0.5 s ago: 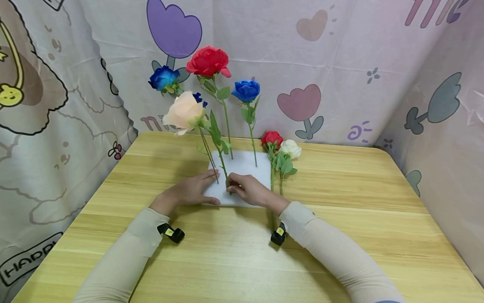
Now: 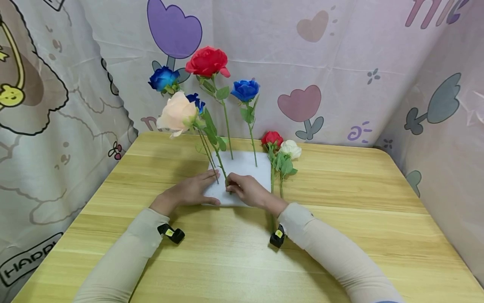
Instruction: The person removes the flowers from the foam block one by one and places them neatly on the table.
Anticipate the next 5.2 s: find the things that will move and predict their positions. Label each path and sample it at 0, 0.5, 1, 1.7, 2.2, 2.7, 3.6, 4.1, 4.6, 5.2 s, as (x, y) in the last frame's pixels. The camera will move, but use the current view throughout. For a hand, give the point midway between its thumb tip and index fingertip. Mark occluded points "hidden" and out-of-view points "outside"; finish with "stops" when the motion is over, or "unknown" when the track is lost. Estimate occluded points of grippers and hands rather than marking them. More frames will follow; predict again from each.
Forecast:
peach rose: (213, 141) (219, 139) (221, 135) (229, 130) (238, 128) (247, 125) (265, 123) (277, 125) (293, 130) (303, 144)
right hand: (221, 190) (222, 188) (222, 185) (228, 181) (236, 179) (243, 179) (261, 178) (271, 180) (286, 182) (297, 191)

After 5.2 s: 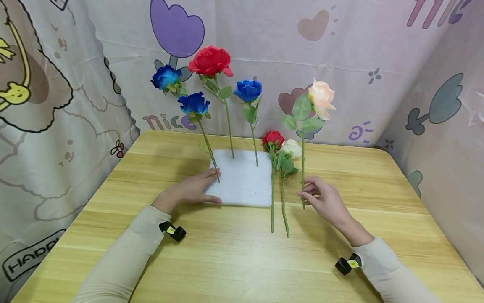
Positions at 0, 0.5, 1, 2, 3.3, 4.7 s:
peach rose: (303, 143) (308, 156) (312, 168) (314, 186) (305, 188) (302, 176)
right hand: (297, 190) (305, 198) (310, 207) (312, 219) (304, 215) (300, 201)

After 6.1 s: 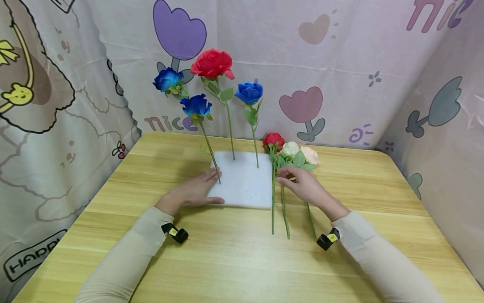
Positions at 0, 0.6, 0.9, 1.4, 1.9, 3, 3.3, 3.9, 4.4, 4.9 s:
right hand: (273, 178) (264, 167) (261, 163) (258, 159) (255, 154) stops

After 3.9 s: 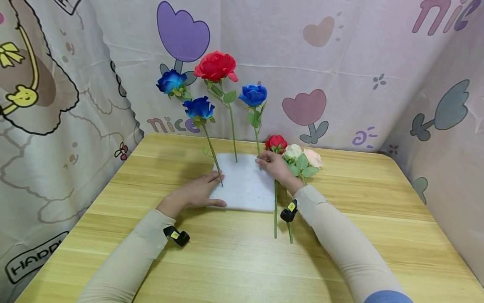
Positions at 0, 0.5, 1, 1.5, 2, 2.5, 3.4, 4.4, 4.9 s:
blue rose with leafy stem: (256, 127) (254, 128) (259, 126) (262, 125) (259, 119) (269, 115) (278, 116) (290, 124) (296, 134)
right hand: (252, 159) (253, 158) (255, 158) (256, 157) (257, 151) (262, 150) (272, 149) (287, 158) (295, 165)

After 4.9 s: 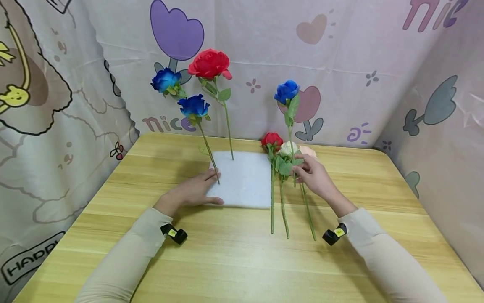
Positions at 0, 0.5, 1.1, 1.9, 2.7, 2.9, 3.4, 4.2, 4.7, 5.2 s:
blue rose with leafy stem: (290, 131) (300, 140) (313, 153) (324, 167) (327, 179) (327, 181) (329, 184) (326, 187) stops
right hand: (290, 162) (300, 170) (313, 181) (325, 191) (328, 202) (329, 204) (328, 205) (325, 209) stops

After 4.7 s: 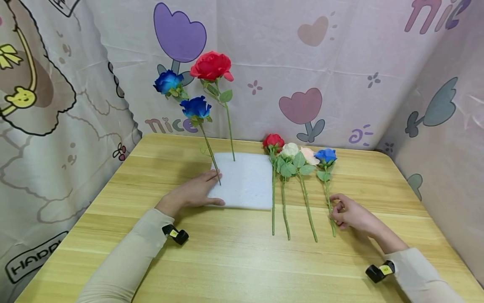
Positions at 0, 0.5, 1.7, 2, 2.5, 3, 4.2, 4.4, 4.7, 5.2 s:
right hand: (326, 208) (326, 208) (328, 203) (328, 202) (325, 195) (300, 188) (252, 181) (245, 181) (238, 177) (227, 172)

